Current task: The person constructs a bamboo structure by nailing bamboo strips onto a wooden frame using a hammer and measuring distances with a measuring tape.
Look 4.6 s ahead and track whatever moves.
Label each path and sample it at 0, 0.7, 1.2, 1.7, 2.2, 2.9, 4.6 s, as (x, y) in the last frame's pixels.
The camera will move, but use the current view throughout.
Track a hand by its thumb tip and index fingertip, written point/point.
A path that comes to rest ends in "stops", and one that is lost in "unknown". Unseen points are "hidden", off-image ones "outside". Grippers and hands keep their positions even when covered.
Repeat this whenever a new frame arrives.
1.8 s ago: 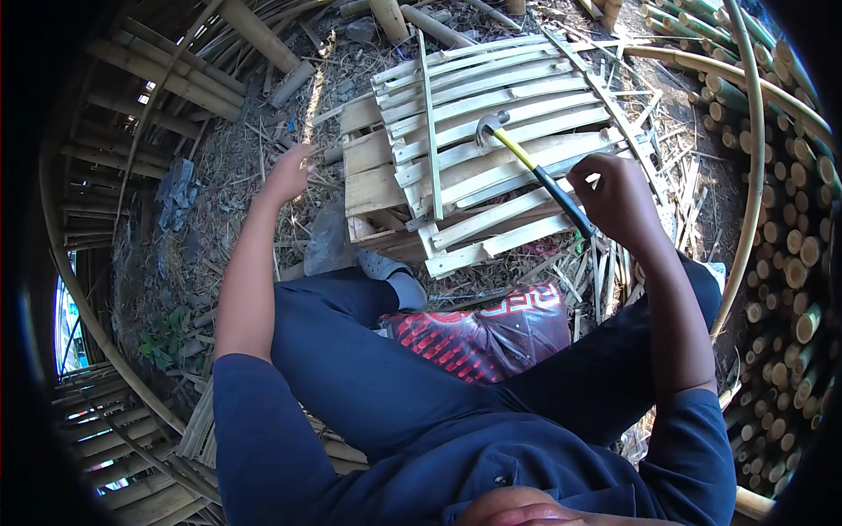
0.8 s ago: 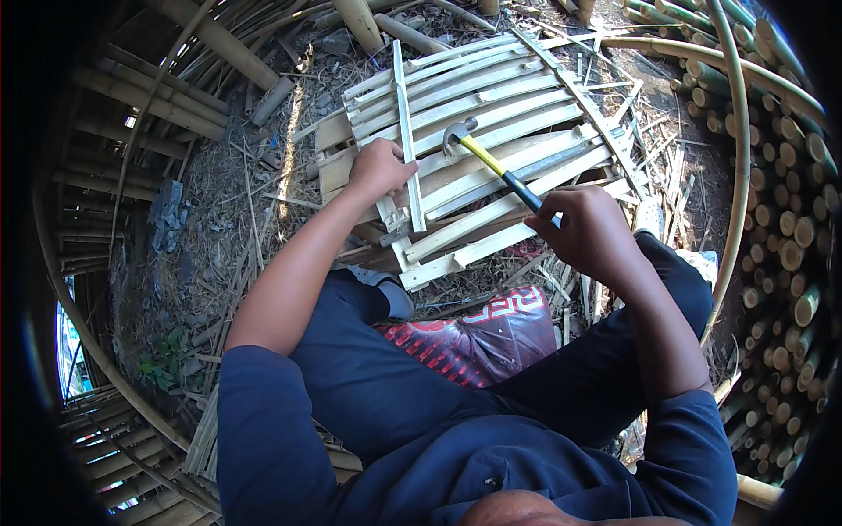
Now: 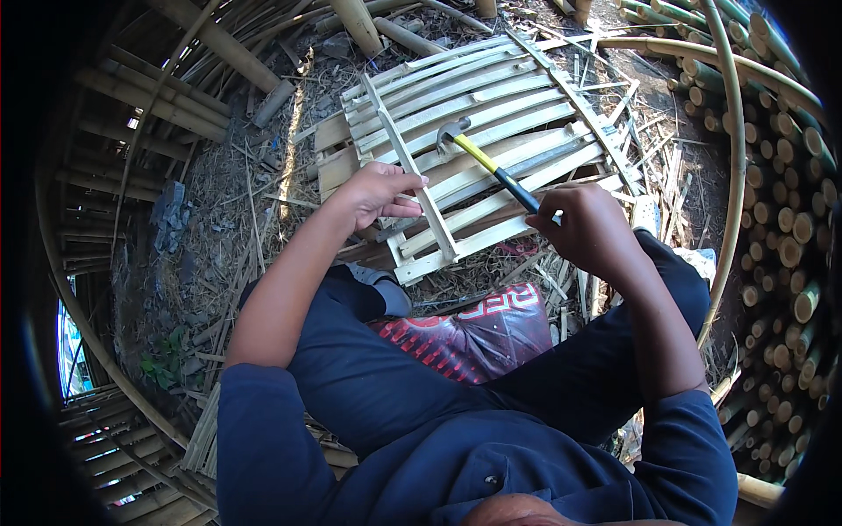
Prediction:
long thin bamboo strip: (405, 160) (389, 178) (390, 172) (500, 102) (585, 93) (570, 94) (582, 110)
left hand: (427, 180)/(420, 186) (407, 181)/(379, 189) (406, 190)/(396, 200) (515, 116)/(511, 126) (553, 156)/(546, 137) (523, 165)/(525, 155) (528, 166)/(526, 150)
right hand: (537, 225)/(547, 222) (529, 223)/(543, 228) (541, 220)/(546, 218) (553, 178)/(552, 189) (598, 151)/(602, 152) (596, 146)/(602, 151) (631, 144)/(633, 144)

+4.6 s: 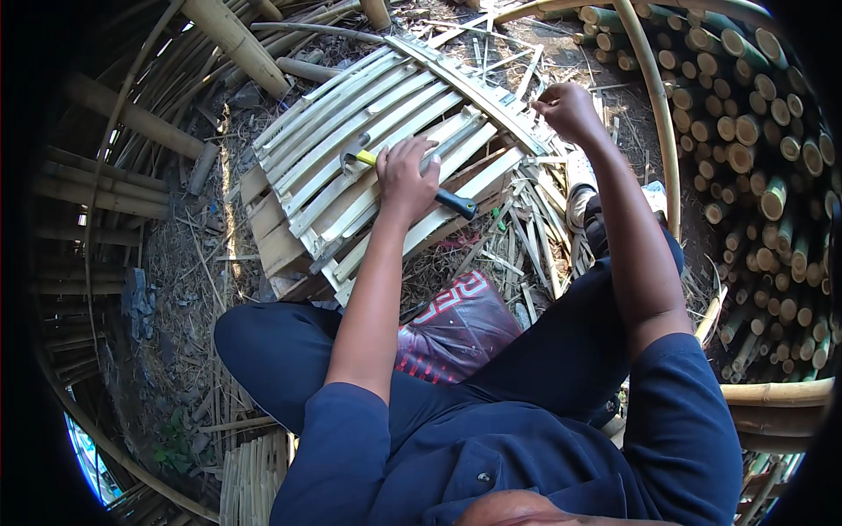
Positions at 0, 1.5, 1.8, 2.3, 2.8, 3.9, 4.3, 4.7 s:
long thin bamboo strip: (471, 91) (471, 91) (471, 91) (471, 91) (454, 83) (422, 69) (416, 89) (420, 99)
slatted bamboo panel: (388, 153) (393, 151) (393, 151) (387, 156) (382, 155) (348, 143) (348, 160) (352, 166)
left hand: (435, 160)/(430, 146) (420, 216)/(445, 183) (408, 194)/(399, 156) (300, 212)/(282, 227) (288, 207)/(296, 225) (244, 210)/(261, 217) (249, 223)/(262, 234) (259, 221)/(269, 241)
right hand: (533, 106)/(537, 105) (519, 123)/(527, 125) (515, 127)/(527, 130) (511, 121)/(517, 131) (509, 116)/(511, 121) (483, 112)/(483, 116) (471, 131)/(475, 133) (474, 137)/(479, 140)

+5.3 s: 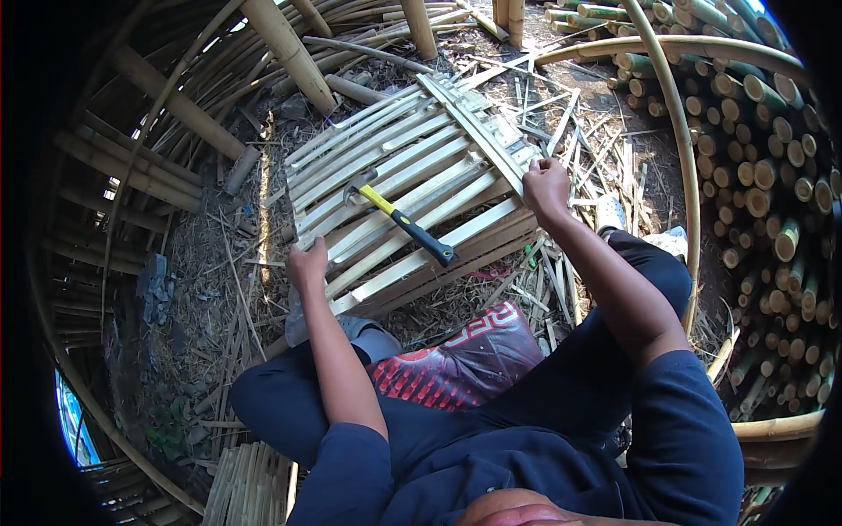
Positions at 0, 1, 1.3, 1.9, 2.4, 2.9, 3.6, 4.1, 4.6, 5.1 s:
claw hammer with yellow and black handle: (395, 214) (395, 214) (395, 214) (403, 212) (523, 138) (541, 174) (518, 144) (508, 148) (511, 148) (517, 153)
long thin bamboo strip: (476, 131) (485, 147) (485, 147) (485, 147) (485, 147) (485, 147) (462, 126) stops
slatted bamboo panel: (399, 187) (409, 192) (409, 192) (409, 192) (402, 190) (393, 186) (385, 167) stops
left hand: (320, 235)/(302, 244) (429, 214)/(427, 200) (398, 206)/(402, 204) (336, 186)/(341, 187) (300, 242)/(305, 247) (301, 240)/(302, 245) (288, 213)/(290, 218) (300, 222)/(299, 228) (369, 204)/(362, 205) (431, 204)/(423, 206)
right hand: (533, 161)/(534, 171) (435, 213)/(438, 230) (420, 210)/(424, 225) (411, 235)/(414, 230) (518, 173)/(529, 175) (520, 205)/(527, 208) (498, 173)/(511, 182) (498, 180)/(517, 189) (494, 176)/(513, 190) (487, 187)/(515, 193)

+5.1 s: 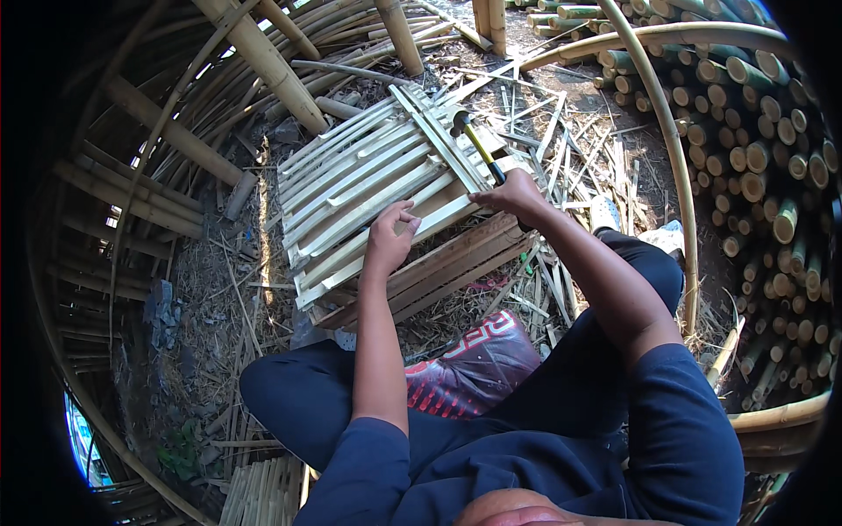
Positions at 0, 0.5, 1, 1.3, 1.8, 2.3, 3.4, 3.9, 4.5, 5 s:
claw hammer with yellow and black handle: (491, 163) (491, 165) (500, 174) (502, 177) (500, 171) (505, 165) (506, 167) (503, 169) (528, 169) (534, 211)
left hand: (417, 220)/(410, 222) (463, 183)/(457, 181) (472, 191)/(471, 189) (469, 187)/(466, 184) (451, 170)/(447, 170) (443, 160)/(440, 160) (470, 182)/(465, 179) (475, 195)/(473, 189) (476, 203)/(471, 199) (477, 206)/(464, 209)
right hand: (471, 198)/(500, 202) (475, 198)/(497, 203) (489, 211)/(502, 212) (488, 214)/(505, 214) (482, 205)/(499, 210) (483, 200)/(493, 204) (481, 200)/(495, 206) (483, 204)/(494, 208) (516, 183)/(535, 203) (531, 215)/(552, 241)

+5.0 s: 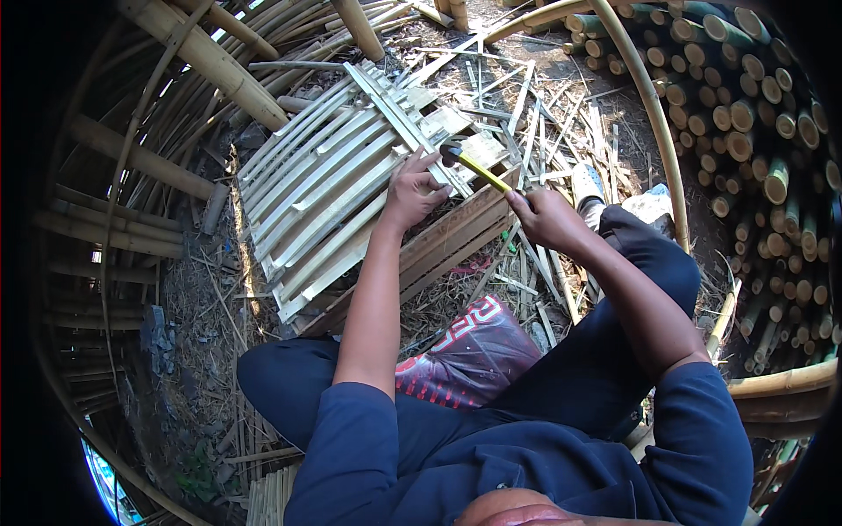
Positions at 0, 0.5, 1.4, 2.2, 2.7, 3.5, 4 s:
claw hammer with yellow and black handle: (508, 191) (506, 205) stops
right hand: (505, 195)/(531, 220) (502, 212)/(527, 231) (500, 217)/(525, 234) (497, 218)/(524, 235) stops

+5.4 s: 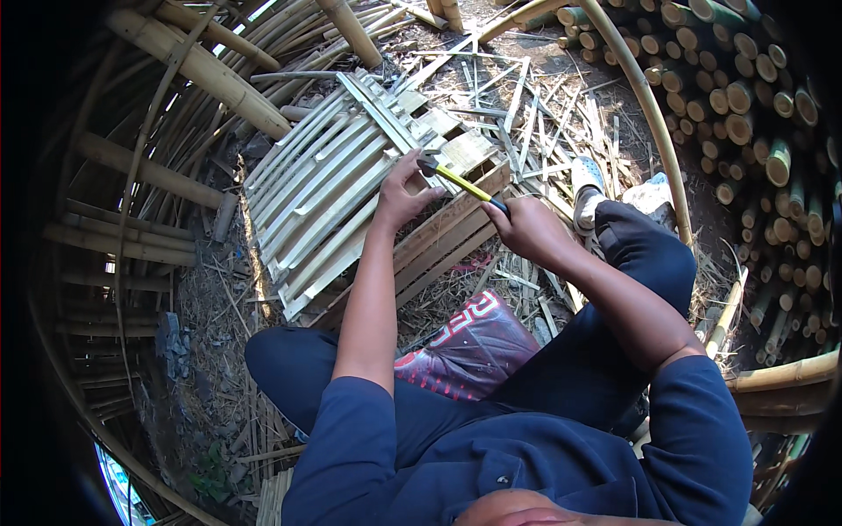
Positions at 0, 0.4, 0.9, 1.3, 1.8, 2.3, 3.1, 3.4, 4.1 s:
claw hammer with yellow and black handle: (489, 200) (491, 195) (499, 187) (503, 192) (494, 199) (497, 201) (496, 203) (490, 186) (442, 160)
left hand: (442, 192)/(430, 162) (444, 189)/(413, 152) (398, 108)/(398, 108) (412, 118)/(405, 105) (410, 117)/(402, 103) (411, 118)/(403, 103) (410, 116)/(401, 103) (409, 118)/(401, 104) (401, 114)/(398, 104)
right hand: (485, 208)/(508, 225) (488, 202)/(514, 225) (491, 195)/(520, 217) (499, 200)/(526, 221) (489, 208)/(519, 224) (492, 209)/(523, 220) (492, 209)/(523, 223) (476, 203)/(499, 203) (439, 176)/(452, 167)

